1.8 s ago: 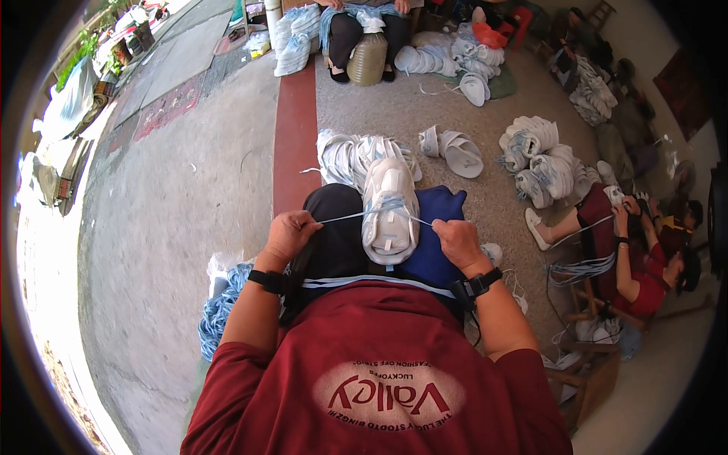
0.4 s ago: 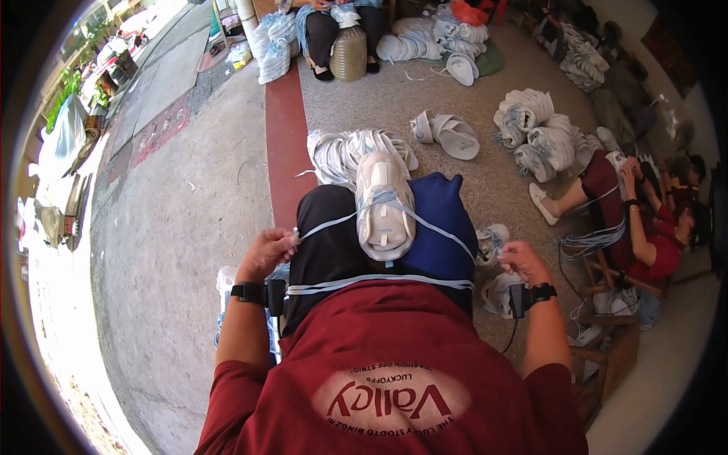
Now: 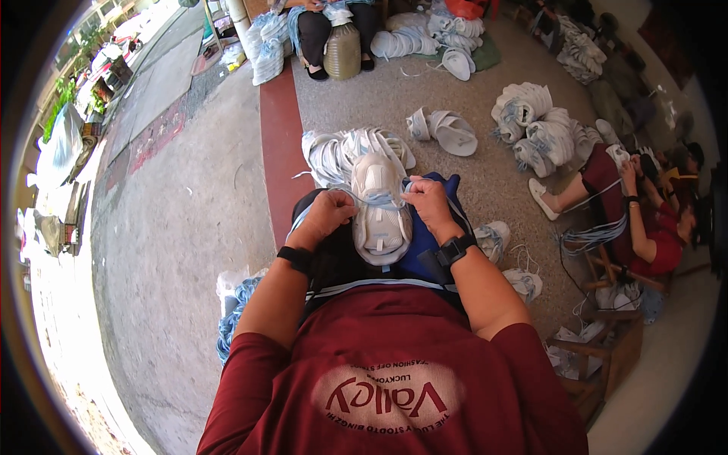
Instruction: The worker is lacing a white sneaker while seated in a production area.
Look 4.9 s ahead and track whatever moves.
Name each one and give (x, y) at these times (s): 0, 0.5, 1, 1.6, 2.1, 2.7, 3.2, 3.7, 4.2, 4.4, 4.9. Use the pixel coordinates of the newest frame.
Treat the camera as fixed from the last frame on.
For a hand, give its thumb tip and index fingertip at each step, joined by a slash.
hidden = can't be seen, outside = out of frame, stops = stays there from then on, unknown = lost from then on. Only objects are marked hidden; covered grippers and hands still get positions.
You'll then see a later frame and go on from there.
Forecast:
light blue shoelace: (380, 199) (377, 197) (378, 196) (378, 196) (380, 198) (375, 197) (372, 193) (375, 198) (407, 199) (401, 201) (380, 203)
left hand: (355, 211)/(352, 214) (357, 213)/(352, 215) (355, 216)/(351, 216) (357, 214)/(352, 214) (361, 198)/(359, 203) (367, 203)/(360, 206) (367, 214)/(362, 210) (358, 214)/(359, 211) (402, 213)/(389, 209) (380, 213)/(375, 210) (229, 264)/(227, 259)
right hand: (401, 198)/(411, 199) (398, 200)/(402, 205) (398, 198)/(407, 202) (397, 197)/(404, 200) (401, 209)/(402, 207) (379, 221)/(381, 220) (375, 209)/(376, 206) (394, 215)/(392, 215) (423, 215)/(425, 223) (441, 217)/(441, 224) (516, 232)/(519, 231)

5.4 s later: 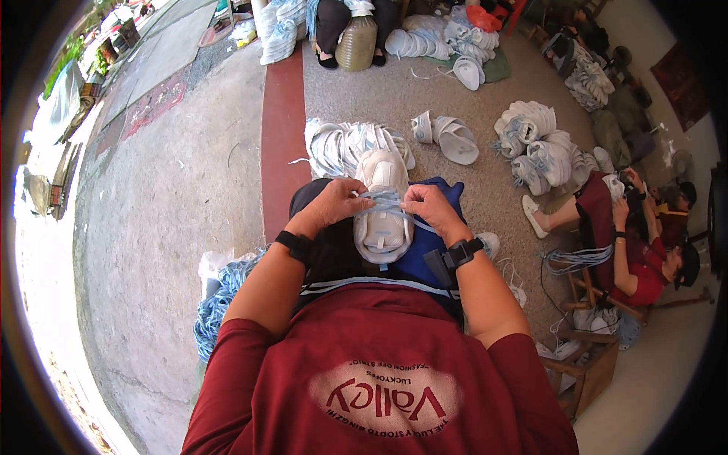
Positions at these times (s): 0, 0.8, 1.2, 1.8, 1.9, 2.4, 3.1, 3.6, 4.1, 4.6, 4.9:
left hand: (369, 203)/(366, 197) (360, 202)/(351, 195) (308, 213)/(307, 213) (217, 252)/(218, 250) (201, 263)/(201, 262) (173, 291)/(170, 293) (363, 213)/(358, 216) (356, 201)/(354, 204) (357, 204)/(356, 203) (368, 203)/(366, 201) (373, 209)/(363, 208)
right hand: (401, 206)/(404, 204) (425, 212)/(428, 205) (482, 224)/(485, 222) (534, 260)/(534, 264) (543, 275)/(543, 280) (553, 321)/(553, 326) (409, 206)/(416, 208) (404, 203)/(407, 206) (401, 213)/(406, 208) (408, 211)/(410, 209) (391, 216)/(389, 212)

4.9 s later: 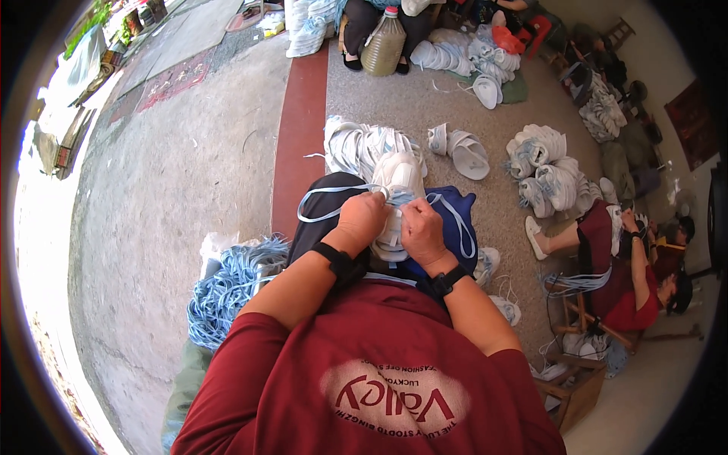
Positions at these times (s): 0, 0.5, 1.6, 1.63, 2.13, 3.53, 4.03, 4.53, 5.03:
left hand: (388, 208)/(379, 206) (380, 208)/(377, 208) (397, 224)/(395, 219) (396, 223)/(393, 218) (389, 221)/(387, 217) (386, 214)/(384, 213) (402, 219)/(401, 216) (421, 301)/(419, 295) (415, 296)/(413, 290)
right hand: (405, 216)/(404, 213) (388, 208)/(389, 207) (414, 224)/(414, 219) (415, 224)/(414, 219) (418, 222)/(417, 221) (426, 220)/(423, 219) (424, 219)/(422, 218) (416, 217)/(416, 220) (410, 221)/(409, 219)

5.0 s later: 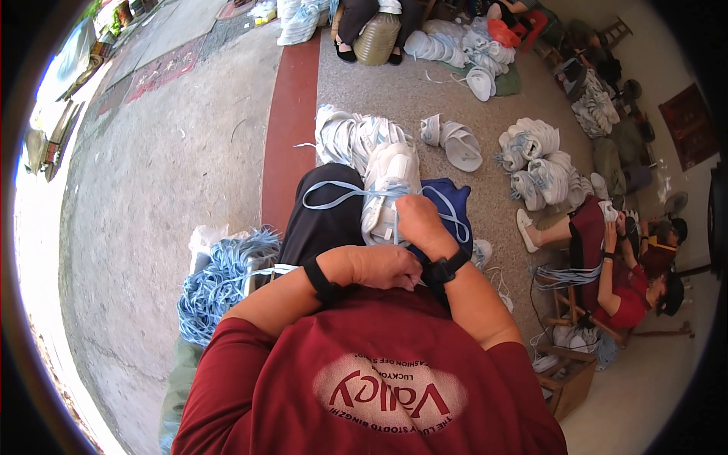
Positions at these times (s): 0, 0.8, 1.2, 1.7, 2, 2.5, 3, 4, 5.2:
left hand: (411, 291)/(409, 285) (396, 290)/(394, 287) (381, 206)/(381, 202) (381, 204)/(378, 202) (359, 197)/(358, 195) (368, 177)/(367, 183) (254, 184)/(246, 168) (387, 202)/(378, 200) (378, 190)/(368, 191)
right hand: (404, 214)/(403, 212) (399, 212)/(399, 212) (402, 210)/(402, 210) (401, 211)/(400, 207) (403, 228)/(396, 217) (426, 220)/(429, 221) (483, 242)/(488, 233) (408, 203)/(414, 213) (415, 204)/(417, 208)

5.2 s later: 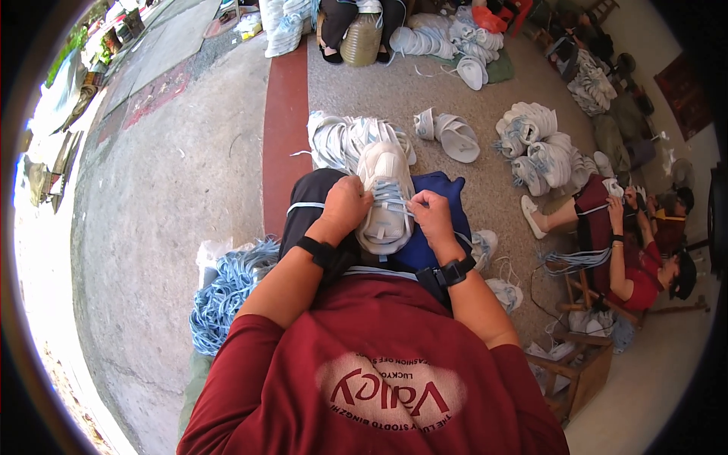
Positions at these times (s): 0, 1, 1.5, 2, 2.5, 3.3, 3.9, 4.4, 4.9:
left hand: (368, 191)/(360, 192) (370, 213)/(365, 204) (370, 213)/(364, 206) (371, 214)/(365, 207) (374, 205)/(365, 205) (362, 213)/(354, 212) (375, 199)/(370, 197) (378, 220)/(379, 210) (364, 218)/(357, 203)
right hand: (408, 201)/(411, 205) (399, 204)/(396, 200) (404, 202)/(404, 195) (404, 199)/(403, 192) (395, 201)/(406, 209) (403, 212)/(413, 218) (398, 206)/(405, 204) (417, 223)/(410, 216) (412, 230)/(411, 205)

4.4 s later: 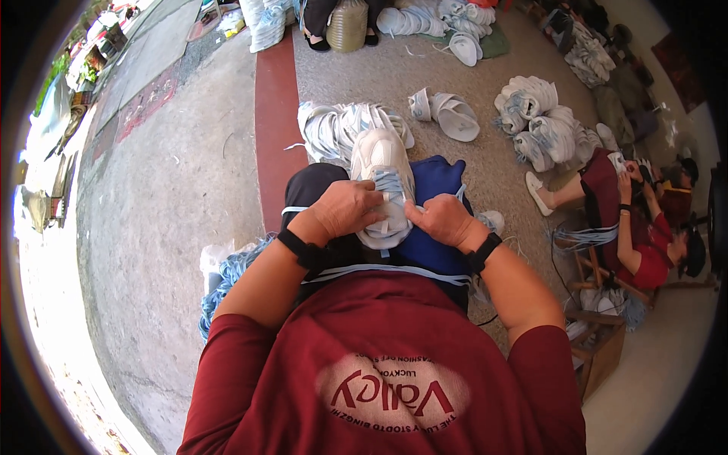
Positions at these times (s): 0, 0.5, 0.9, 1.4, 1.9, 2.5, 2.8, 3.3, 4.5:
left hand: (376, 212)/(376, 202) (361, 212)/(353, 196) (363, 198)/(359, 184) (334, 194)/(333, 191) (210, 254)/(211, 253) (225, 273)/(222, 278) (297, 216)/(294, 222) (353, 186)/(346, 190) (360, 192)/(353, 197)
right hand: (417, 213)/(409, 206) (413, 221)/(409, 194) (407, 197)/(407, 185) (436, 205)/(438, 201) (531, 249)/(528, 252) (526, 292)/(528, 299) (460, 236)/(466, 239) (397, 181)/(407, 182) (395, 191)/(398, 191)

